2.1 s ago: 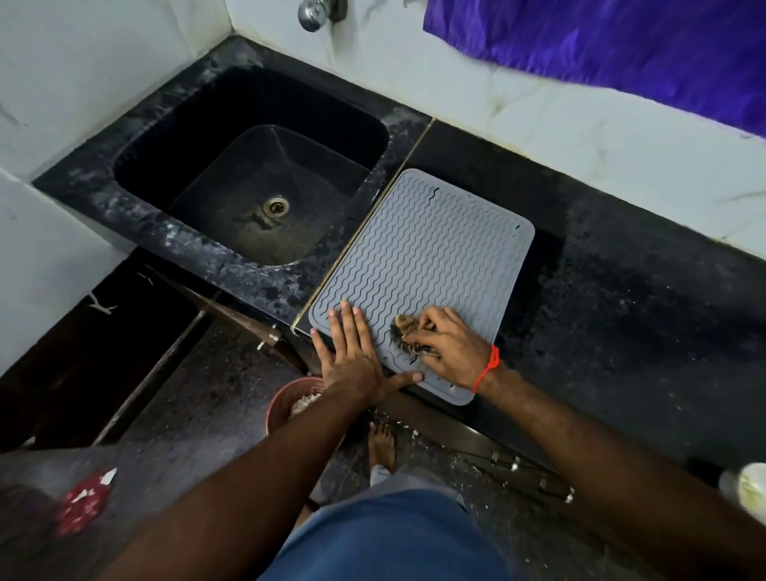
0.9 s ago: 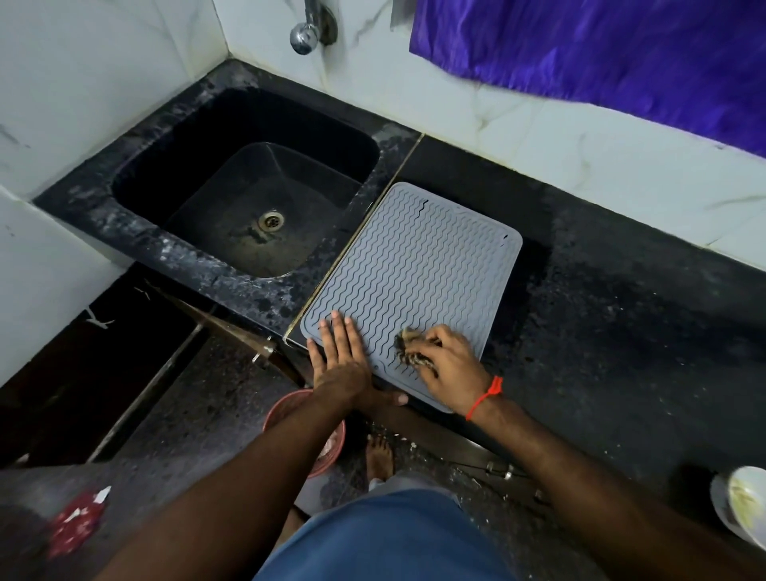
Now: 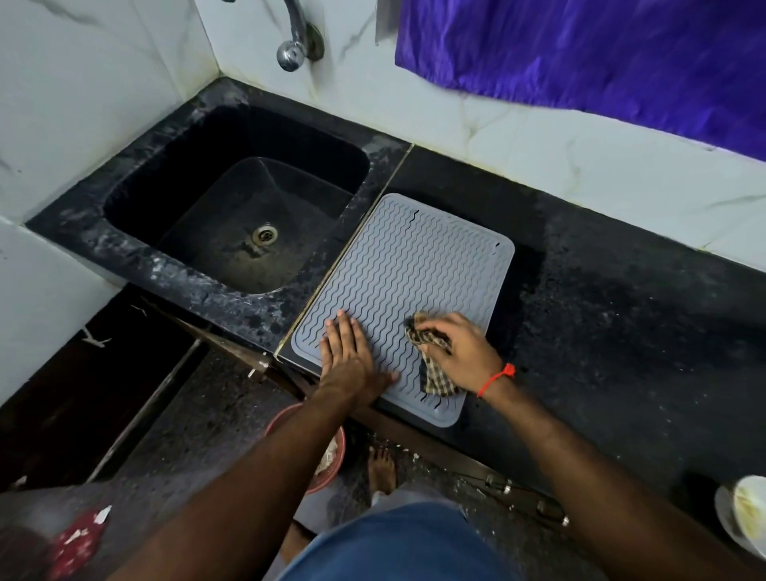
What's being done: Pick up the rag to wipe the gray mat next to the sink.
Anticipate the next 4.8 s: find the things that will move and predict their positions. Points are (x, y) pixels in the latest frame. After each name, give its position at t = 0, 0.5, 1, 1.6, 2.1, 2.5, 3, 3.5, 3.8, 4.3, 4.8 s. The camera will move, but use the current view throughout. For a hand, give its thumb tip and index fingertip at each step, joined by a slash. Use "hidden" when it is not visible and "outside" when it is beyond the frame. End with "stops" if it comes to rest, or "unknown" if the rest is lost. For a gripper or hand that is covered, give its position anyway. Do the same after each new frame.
brown checkered rag: (432, 353) (413, 348) (458, 256) (447, 266) (418, 300) (452, 233) (413, 269) (435, 226) (355, 317) (375, 259) (390, 226)
left hand: (401, 371)/(349, 317) (404, 379)/(348, 314) (403, 383)/(351, 313) (422, 349)/(379, 287) (421, 351)/(378, 288) (420, 354)/(380, 288) (421, 349)/(380, 287) (422, 346)/(379, 284) (397, 347)/(311, 301) (398, 351)/(317, 303) (395, 353)/(317, 303)
right hand: (425, 346)/(417, 326) (419, 365)/(403, 348) (463, 260)/(450, 248) (448, 276)/(437, 255) (432, 319)/(418, 300) (461, 246)/(450, 234) (415, 284)/(403, 263) (429, 223)/(425, 209) (354, 320)/(341, 304) (383, 277)/(370, 259) (387, 217)/(380, 205)

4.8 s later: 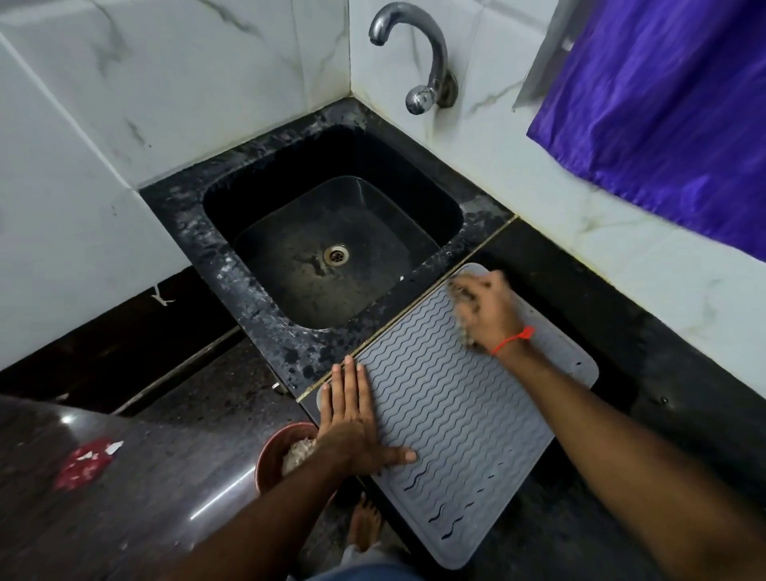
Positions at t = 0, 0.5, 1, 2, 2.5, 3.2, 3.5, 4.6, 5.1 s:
brown checkered rag: (462, 307) (411, 324) (482, 287) (551, 316) (465, 402) (419, 451) (501, 375) (453, 431) (431, 504)
left hand: (420, 457)/(357, 364) (422, 456)/(358, 364) (421, 457)/(357, 363) (415, 472)/(360, 363) (419, 470)/(359, 365) (415, 495)/(378, 377) (414, 495)/(378, 376) (469, 393)/(487, 361) (464, 391)/(485, 364)
right hand: (463, 297)/(459, 280) (410, 345)/(403, 326) (480, 282)/(474, 267) (556, 318)/(548, 299) (465, 419)/(457, 386) (425, 487)/(413, 455) (507, 393)/(491, 370) (450, 452)/(438, 427) (438, 498)/(423, 469)

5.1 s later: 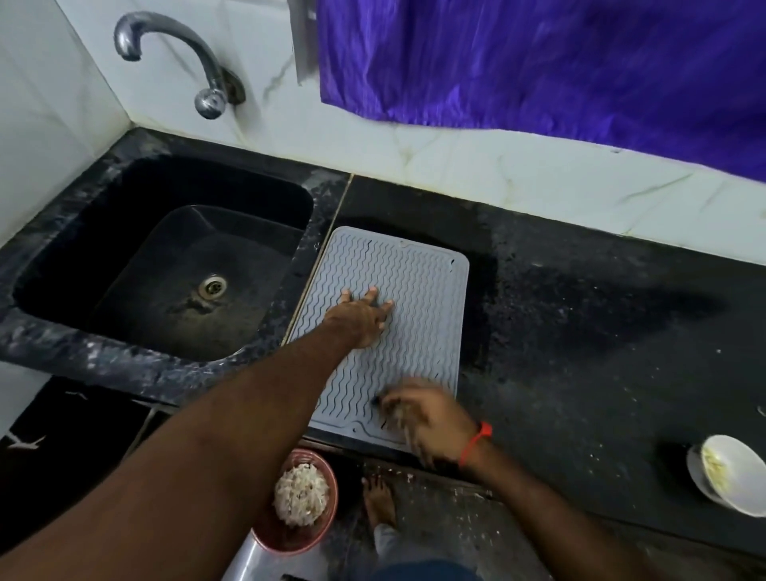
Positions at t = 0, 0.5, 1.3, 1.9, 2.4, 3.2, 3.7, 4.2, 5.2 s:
brown checkered rag: (401, 418) (388, 441) (415, 358) (426, 393) (388, 439) (433, 446) (487, 399) (486, 296) (477, 275)
left hand: (382, 326)/(388, 298) (381, 329)/(389, 300) (404, 340)/(414, 298) (401, 346)/(414, 301) (404, 341)/(414, 304) (404, 343)/(412, 303) (438, 410)/(434, 378) (416, 468)/(424, 445) (431, 484)/(425, 457)
right hand: (403, 411)/(382, 399) (395, 448)/(377, 436) (429, 382)/(409, 360) (431, 391)/(406, 370) (398, 471)/(385, 446) (443, 468)/(424, 449) (482, 377)/(470, 359) (471, 267)/(475, 266) (454, 264)/(461, 263)

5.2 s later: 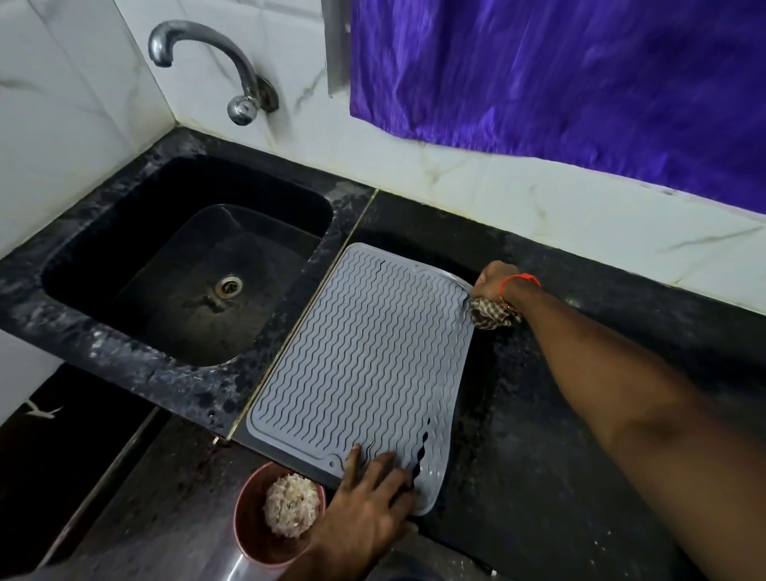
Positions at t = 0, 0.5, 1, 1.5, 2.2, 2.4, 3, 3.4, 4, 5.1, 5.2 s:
brown checkered rag: (492, 311) (499, 296) (441, 398) (398, 472) (424, 489) (402, 493) (450, 472) (450, 466) (456, 395) (488, 371) (487, 371)
left hand: (405, 540)/(403, 506) (416, 533)/(408, 506) (419, 479)/(366, 406) (423, 504)/(365, 409) (426, 513)/(363, 408) (422, 510)/(364, 408) (418, 479)/(364, 405) (420, 478)/(374, 401) (422, 481)/(381, 397) (430, 440)/(427, 395) (429, 430)/(423, 400)
right hand: (468, 297)/(476, 295) (477, 282)/(483, 276) (413, 384)/(413, 356) (401, 487)/(398, 474) (434, 491)/(412, 483) (408, 498)/(389, 479) (439, 449)/(434, 425) (441, 442)/(436, 419) (451, 389)/(440, 372) (474, 334)/(466, 325) (469, 335)/(460, 321)

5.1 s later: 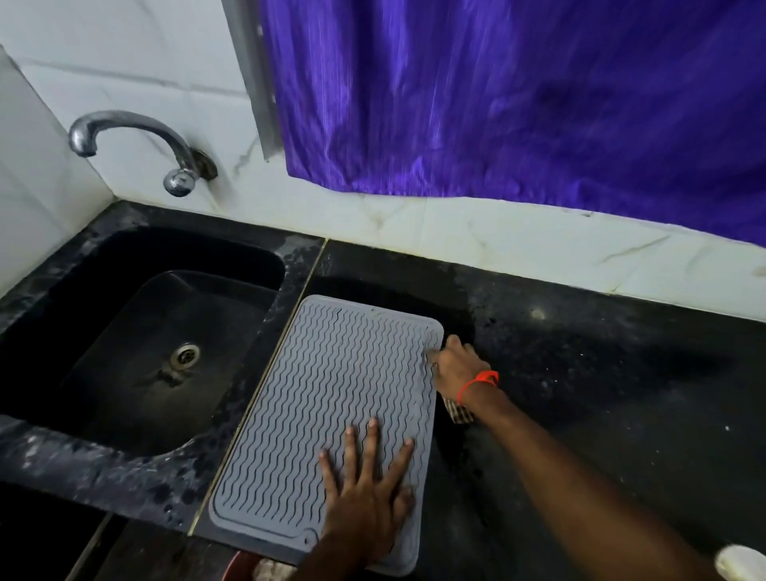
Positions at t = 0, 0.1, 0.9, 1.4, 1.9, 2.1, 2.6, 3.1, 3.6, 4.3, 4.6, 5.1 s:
brown checkered rag: (456, 407) (454, 407) (452, 362) (455, 357) (459, 354) (462, 346) (428, 350) (417, 345) (416, 338) (402, 342) (425, 351) (419, 355)
left hand: (407, 493)/(399, 444) (404, 483)/(396, 450) (422, 502)/(400, 459) (420, 511)/(401, 453) (419, 512)/(398, 458) (420, 516)/(397, 456) (418, 516)/(397, 453) (416, 492)/(394, 446) (423, 485)/(403, 425) (417, 486)/(397, 426) stops
right hand: (436, 372)/(428, 363) (432, 374)/(422, 360) (434, 330)/(447, 329) (436, 330)/(448, 326) (438, 330)/(447, 329) (435, 312)/(447, 319) (431, 329)/(423, 321) (414, 321)/(410, 310) (405, 322)/(397, 309) (404, 322)/(398, 314) (431, 331)/(426, 326) (425, 338)/(422, 328)

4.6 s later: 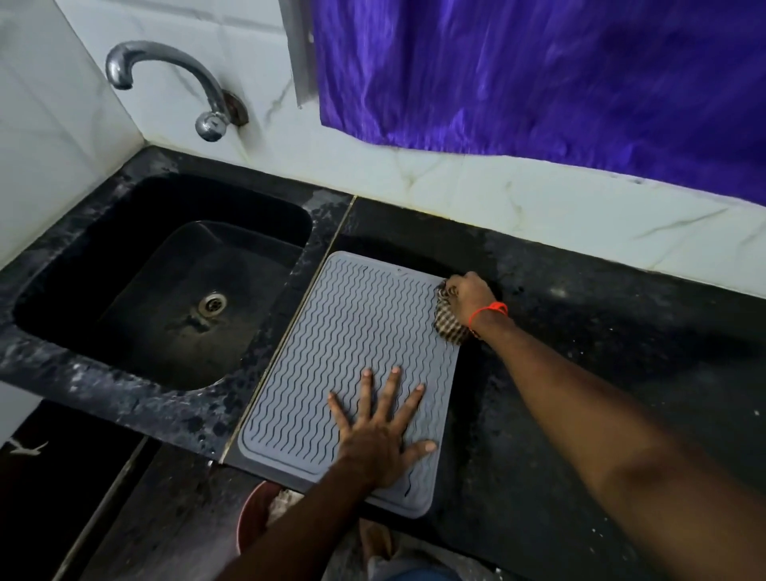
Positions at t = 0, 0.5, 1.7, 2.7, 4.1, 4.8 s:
brown checkered rag: (449, 315) (443, 318) (407, 466) (428, 562) (380, 538) (420, 477)
left hand: (436, 440)/(421, 383) (434, 442)/(418, 383) (370, 453)/(349, 411) (370, 462)/(353, 414) (361, 442)/(349, 411) (409, 504)/(356, 414)
right hand: (457, 295)/(452, 290) (451, 301)/(448, 292) (408, 454)/(401, 436) (416, 521)/(404, 505) (375, 518)/(372, 504) (412, 451)/(408, 432)

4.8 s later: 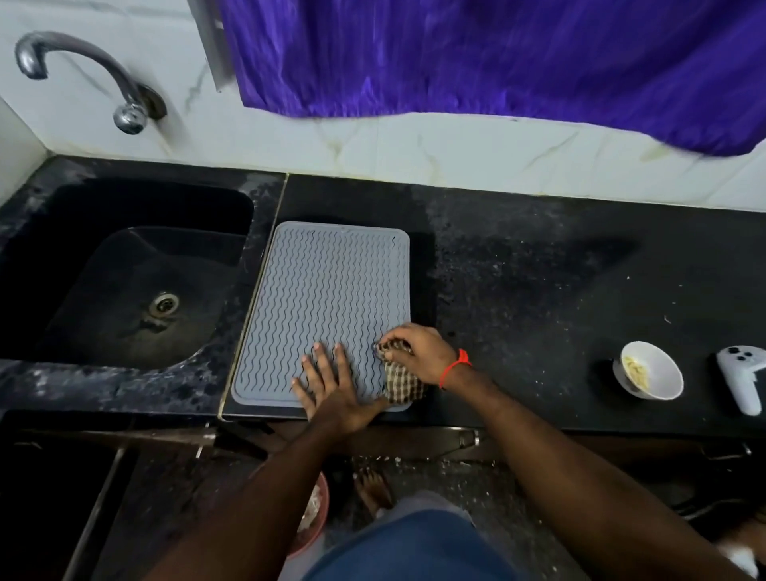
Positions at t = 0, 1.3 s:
brown checkered rag: (400, 373) (395, 235)
right hand: (389, 353)/(382, 342) (399, 222)/(390, 219)

